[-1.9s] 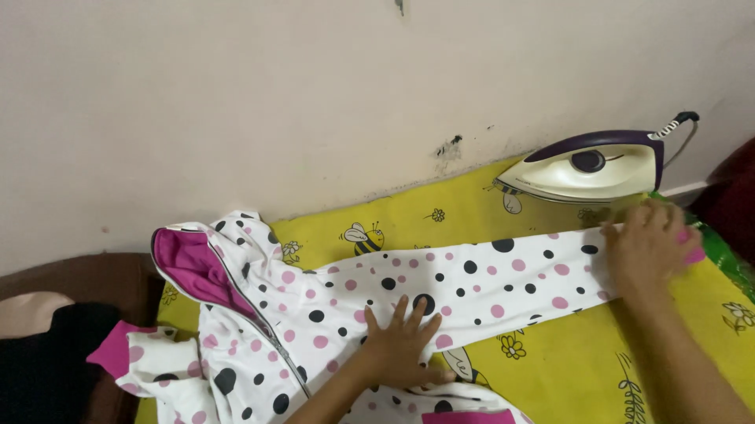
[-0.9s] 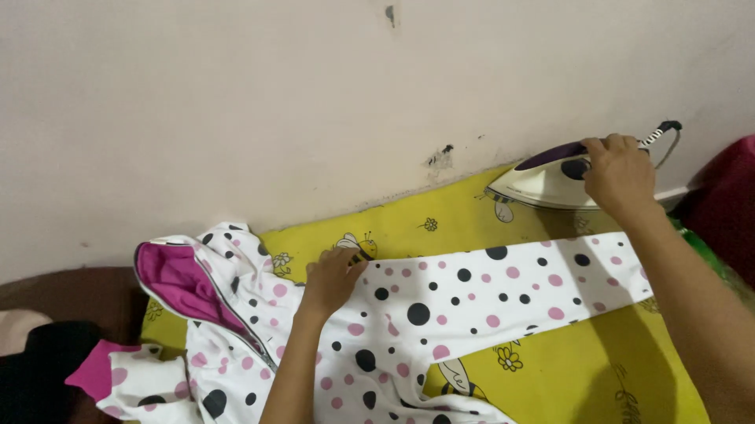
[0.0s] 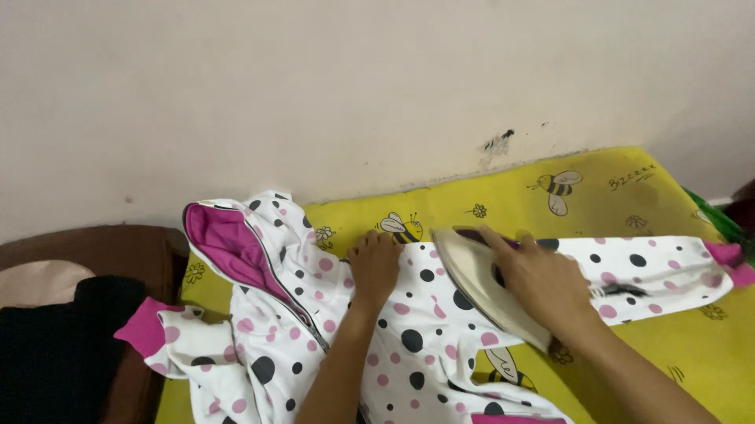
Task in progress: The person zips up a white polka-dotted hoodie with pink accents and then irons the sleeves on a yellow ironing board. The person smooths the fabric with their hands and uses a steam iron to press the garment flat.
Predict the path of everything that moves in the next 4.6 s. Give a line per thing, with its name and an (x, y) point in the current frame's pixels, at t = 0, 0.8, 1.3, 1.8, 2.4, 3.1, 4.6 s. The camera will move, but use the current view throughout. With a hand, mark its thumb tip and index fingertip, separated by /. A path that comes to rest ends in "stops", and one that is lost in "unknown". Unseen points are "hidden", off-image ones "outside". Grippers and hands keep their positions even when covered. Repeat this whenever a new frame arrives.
cream and purple iron: (501, 286) (461, 282) (523, 344) (455, 275) (399, 255) (410, 275) (612, 248)
left hand: (400, 247)/(387, 248) (366, 250)/(344, 247) (352, 249)/(345, 255) (336, 253)/(334, 269) (333, 246)/(331, 246) (320, 237)/(320, 239) (458, 273)/(430, 241)
right hand: (508, 268)/(488, 230) (457, 255)/(438, 229) (508, 327)/(488, 286) (434, 249)/(416, 224) (382, 233)/(360, 213) (399, 253)/(380, 226) (625, 211)/(607, 189)

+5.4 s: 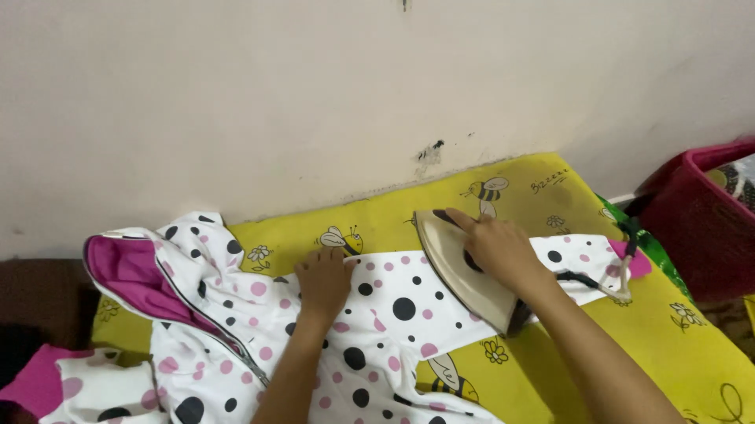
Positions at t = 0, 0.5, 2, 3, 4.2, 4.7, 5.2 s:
cream and purple iron: (472, 267) (436, 319) (428, 326) (621, 324) (546, 252) (535, 339) (634, 338)
left hand: (355, 259)/(338, 261) (321, 263)/(319, 277) (326, 257)/(322, 269) (320, 260)/(319, 277) (325, 259)/(320, 274) (318, 260)/(320, 278) (317, 261)/(317, 280)
right hand: (469, 239)/(451, 214) (439, 294)/(405, 263) (420, 301)/(397, 272) (627, 280)/(624, 246) (543, 214)/(558, 209) (533, 308)/(531, 272) (645, 290)/(623, 253)

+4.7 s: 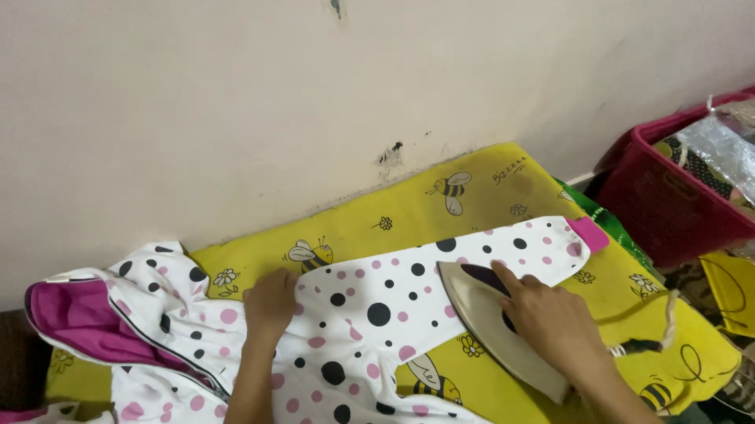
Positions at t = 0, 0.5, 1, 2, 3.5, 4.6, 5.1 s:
cream and purple iron: (510, 324) (601, 310) (563, 276) (494, 180) (494, 180) (576, 222) (511, 262)
white polka-dot hoodie with pink accents: (307, 344) (307, 344) (307, 344) (304, 337) (301, 320) (299, 348) (299, 348)
left hand: (289, 273)/(294, 290) (287, 273)/(291, 293) (291, 272)/(290, 292) (289, 279)/(281, 292) (403, 306)/(391, 267) (403, 307)/(388, 267) (304, 266)/(295, 256)
right hand: (502, 294)/(497, 260) (604, 264)/(581, 231) (564, 240)/(547, 212) (584, 194)/(592, 197) (570, 172)/(586, 194) (563, 187)/(586, 183) (488, 249)/(512, 232)

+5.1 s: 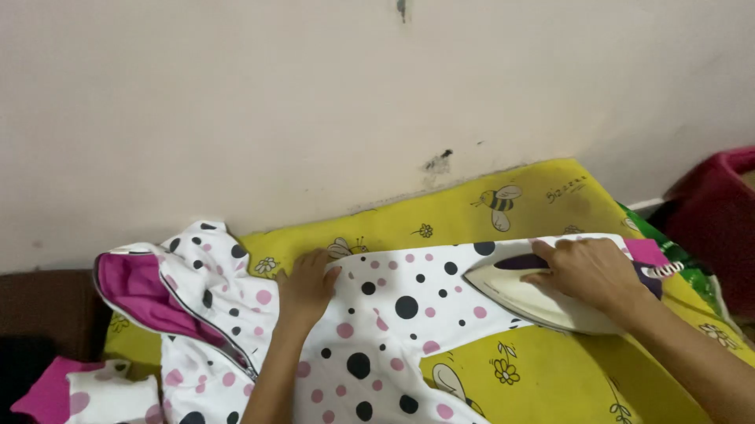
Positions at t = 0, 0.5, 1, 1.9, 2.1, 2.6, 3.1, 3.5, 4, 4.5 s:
cream and purple iron: (552, 292) (426, 313) (383, 306) (434, 336) (387, 290) (433, 340) (471, 354) (478, 292) (605, 362) (613, 307)
left hand: (337, 267)/(329, 256) (304, 273)/(288, 280) (279, 279)/(278, 281) (279, 275)/(280, 283) (285, 278)/(283, 280) (293, 268)/(288, 280) (413, 261)/(402, 248) (432, 279)/(414, 248) stops
right hand: (528, 275)/(558, 260) (397, 312)/(408, 285) (355, 313)/(365, 283) (419, 299)/(395, 272) (369, 255)/(355, 240) (416, 302)/(398, 280) (460, 312)/(437, 282) (481, 250)/(459, 226) (599, 301)/(582, 270) (621, 261)/(603, 234)

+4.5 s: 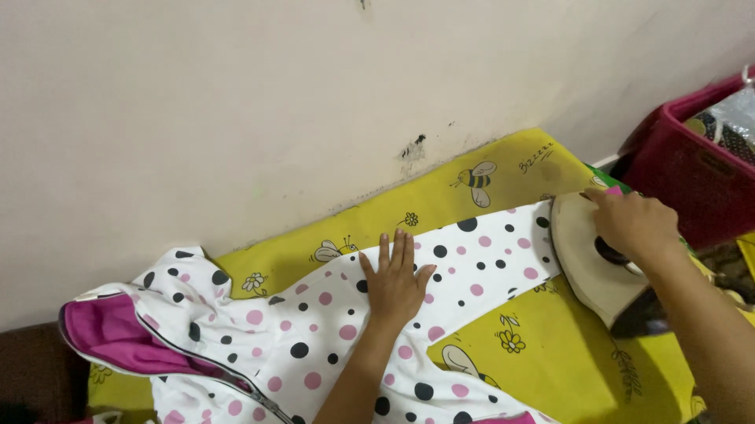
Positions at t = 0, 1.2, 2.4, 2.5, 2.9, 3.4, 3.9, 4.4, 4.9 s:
cream and purple iron: (604, 257) (526, 212) (648, 253) (638, 229) (638, 234) (547, 154) (546, 144) stops
white polka-dot hoodie with pink accents: (321, 344) (321, 344) (321, 344) (321, 344) (321, 344) (321, 344) (303, 402) (148, 190) (250, 313)
left hand: (433, 265)/(408, 234) (369, 249)/(343, 231) (340, 250)/(308, 232) (340, 251)/(308, 232) (337, 252)/(306, 233) (336, 267)/(316, 245) outside/(303, 391) outside (270, 416)/(289, 376)
right hand: (607, 212)/(585, 190) (504, 184)/(522, 168) (600, 227)/(637, 204) (604, 208)/(638, 196) (598, 219)/(627, 199) (520, 156)/(532, 133) (569, 235)/(570, 228) (588, 58)/(586, 60) (554, 209)/(551, 200)

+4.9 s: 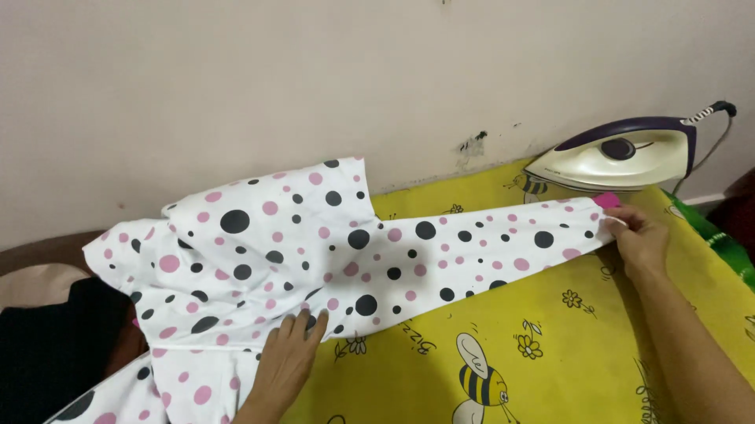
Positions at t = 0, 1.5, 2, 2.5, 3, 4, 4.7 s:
cream and purple iron: (615, 158) (663, 210) (418, 251) (425, 315) (434, 319) (493, 357) (437, 343)
white polka-dot hoodie with pink accents: (301, 265) (323, 293) stops
left hand: (299, 345)/(320, 318) (426, 299)/(421, 270) (379, 267)/(369, 233) (343, 253)/(351, 233) (336, 397)/(328, 379) (321, 382)/(299, 376) (377, 278)/(376, 246)
right hand: (611, 229)/(609, 218) (663, 188)/(664, 154) (408, 223)/(397, 201) (422, 284)/(408, 254) (403, 322)/(423, 289) (475, 335)/(480, 312) (436, 304)/(410, 266)

